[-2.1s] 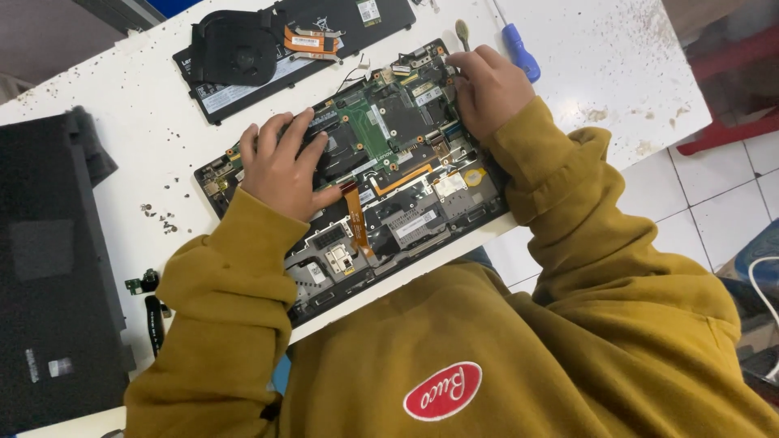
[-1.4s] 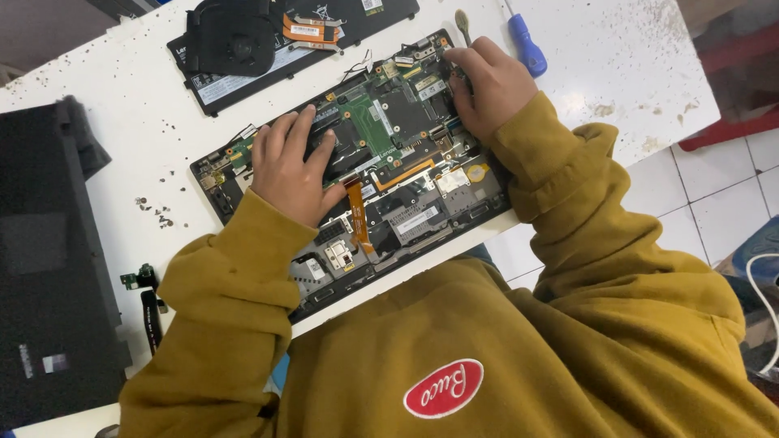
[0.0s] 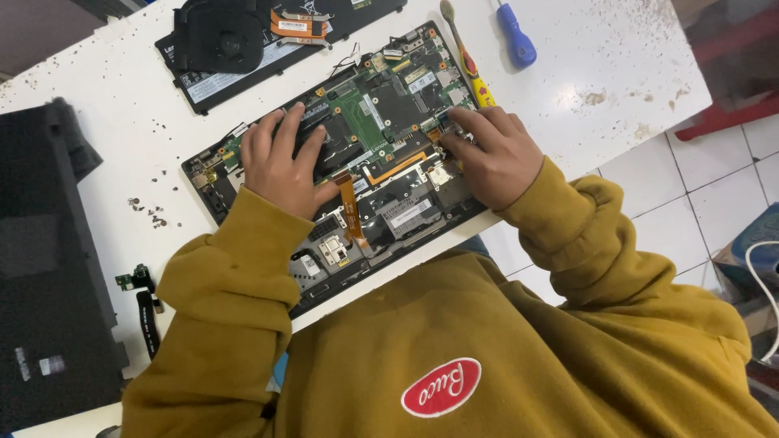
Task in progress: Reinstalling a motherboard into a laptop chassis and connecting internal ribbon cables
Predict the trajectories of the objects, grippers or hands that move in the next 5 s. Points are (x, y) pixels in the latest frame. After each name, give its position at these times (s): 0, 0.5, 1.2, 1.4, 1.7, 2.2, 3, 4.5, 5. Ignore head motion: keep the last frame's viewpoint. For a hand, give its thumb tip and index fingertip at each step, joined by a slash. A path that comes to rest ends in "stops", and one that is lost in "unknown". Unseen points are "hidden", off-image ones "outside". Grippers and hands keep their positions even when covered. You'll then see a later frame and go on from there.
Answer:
green laptop motherboard: (355, 111) (354, 107) (349, 105) (347, 106) (321, 103) (313, 98) (327, 110) (123, 180) (237, 147)
left hand: (330, 173)/(321, 132) (345, 174)/(312, 132) (341, 167)/(302, 120) (331, 171)/(300, 120) (282, 176)/(263, 120) (272, 172)/(252, 121) (292, 174)/(272, 128) (93, 259)/(110, 165) (198, 218)/(217, 166)
right hand: (455, 145)/(444, 140) (463, 127)/(453, 115) (491, 107)/(486, 80) (499, 108)/(498, 73) (509, 107)/(502, 73) (473, 97)/(462, 72) (478, 82)/(462, 69) (437, 155)/(426, 137) (436, 144)/(422, 130)

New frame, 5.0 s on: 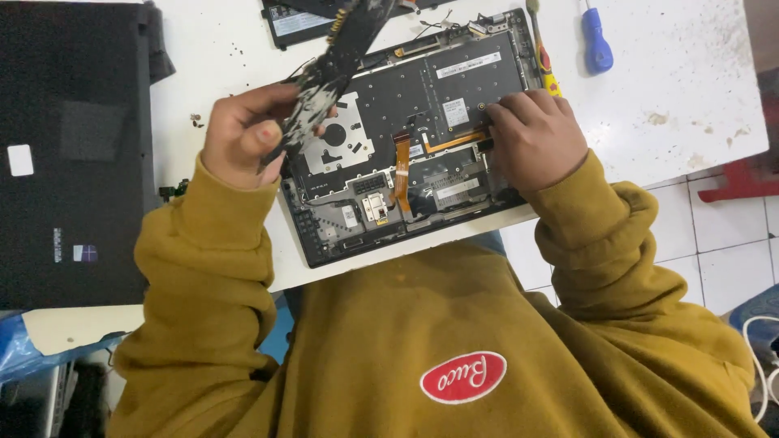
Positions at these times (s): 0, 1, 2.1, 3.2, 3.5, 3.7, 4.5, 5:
green laptop motherboard: (329, 73) (403, 97) (413, 96) (423, 91) (422, 88) (420, 86) (428, 76) (433, 77)
left hand: (278, 130)/(301, 90) (385, 148)/(364, 96) (389, 145)/(370, 91) (397, 142)/(379, 87) (395, 145)/(378, 88) (393, 144)/(375, 87) (405, 128)/(387, 74) (409, 134)/(392, 73)
right hand: (499, 126)/(488, 110) (488, 147)/(492, 120) (490, 147)/(490, 130) (497, 152)/(493, 136) stops

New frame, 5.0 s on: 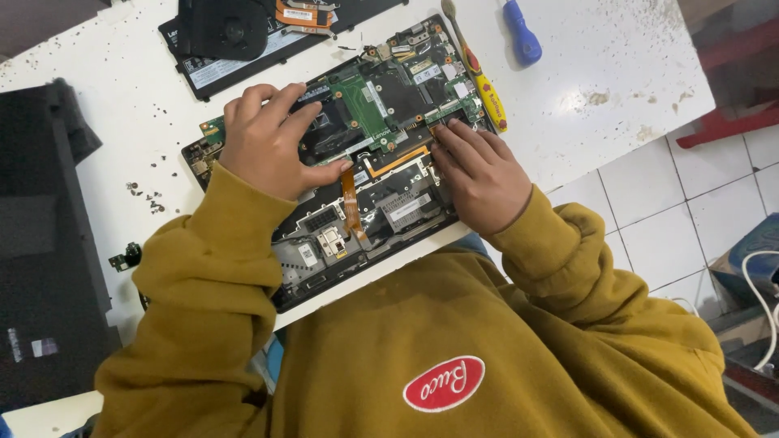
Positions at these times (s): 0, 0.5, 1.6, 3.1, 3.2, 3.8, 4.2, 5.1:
left hand: (347, 163)/(315, 107) (346, 160)/(314, 107) (350, 165)/(314, 112) (354, 165)/(338, 109) stops
right hand: (438, 163)/(430, 147) (436, 167)/(428, 148) (435, 163)/(432, 146) (484, 114)/(475, 90) (484, 113)/(473, 91) (452, 100)/(458, 73) (460, 87)/(457, 65) (469, 59)/(458, 36)

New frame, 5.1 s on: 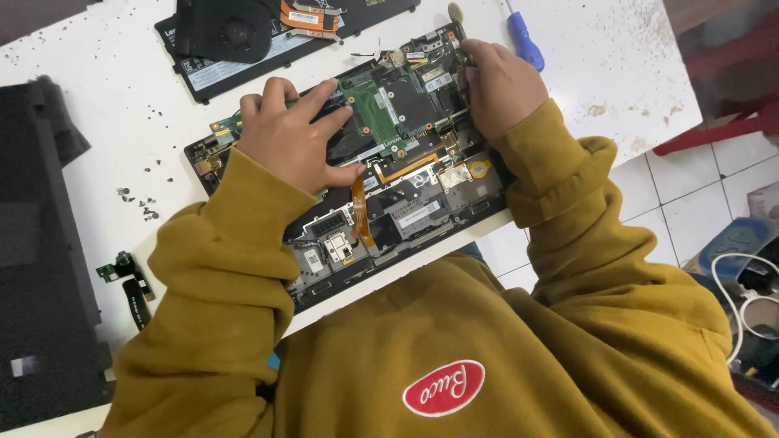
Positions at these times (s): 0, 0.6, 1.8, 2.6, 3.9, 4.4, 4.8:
left hand: (362, 167)/(346, 111) (364, 170)/(348, 110) (353, 175)/(336, 122) (408, 145)/(423, 111) (450, 117)/(444, 74) (457, 116)/(451, 71) (450, 119)/(464, 97)
right hand: (476, 70)/(465, 47) (481, 61)/(463, 45) (499, 129)/(489, 113) stops

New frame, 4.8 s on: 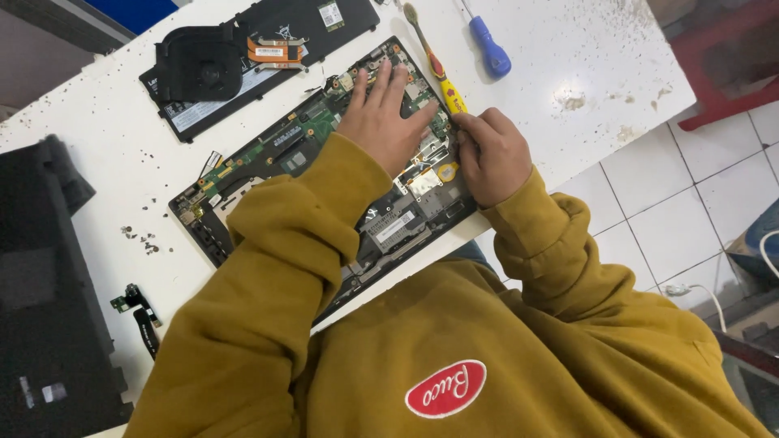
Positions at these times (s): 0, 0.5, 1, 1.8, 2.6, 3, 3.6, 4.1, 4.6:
left hand: (421, 127)/(433, 104) (424, 129)/(435, 98) (413, 139)/(413, 99) (363, 139)/(386, 107) (317, 192)/(334, 160) (311, 190)/(335, 158) (311, 187)/(319, 155) (301, 203)/(299, 168) (302, 204)/(279, 159)
right hand: (467, 134)/(455, 117) (465, 136)/(454, 116) (468, 135)/(455, 118) (470, 131)/(455, 116) (417, 150)/(400, 129) (405, 148)/(390, 129) (406, 140)/(389, 130) (378, 158)/(372, 141) (360, 174)/(370, 142)

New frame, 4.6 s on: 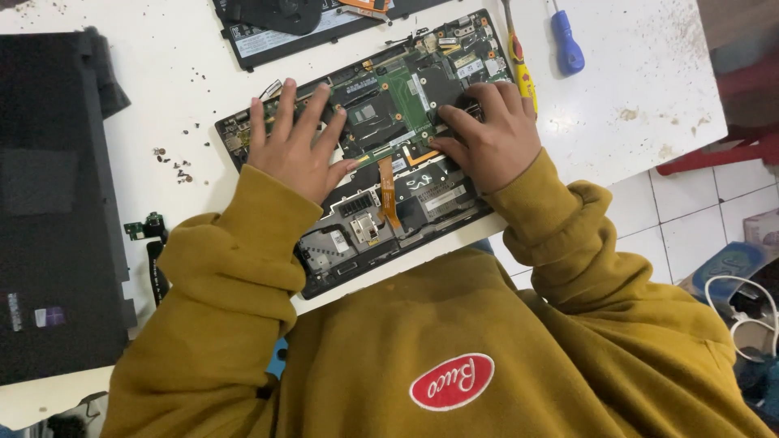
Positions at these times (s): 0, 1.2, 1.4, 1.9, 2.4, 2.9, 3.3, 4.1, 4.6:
green laptop motherboard: (405, 95) (399, 97) (401, 95) (399, 97) (397, 98) (391, 94) stops
left hand: (358, 161)/(342, 111) (266, 155)/(257, 120) (268, 155)/(255, 130) (259, 136)/(257, 119) (270, 128)/(257, 113) (277, 128)/(266, 113) (263, 133)/(263, 114) (273, 139)/(256, 124) (271, 129)/(257, 127)
right hand: (427, 141)/(445, 111) (427, 136)/(445, 106) (430, 140)/(445, 104) (428, 136)/(442, 107) (433, 141)/(442, 105) (333, 115)/(301, 114) (306, 106)/(297, 106) (296, 104)/(285, 105) (294, 98)/(282, 101)

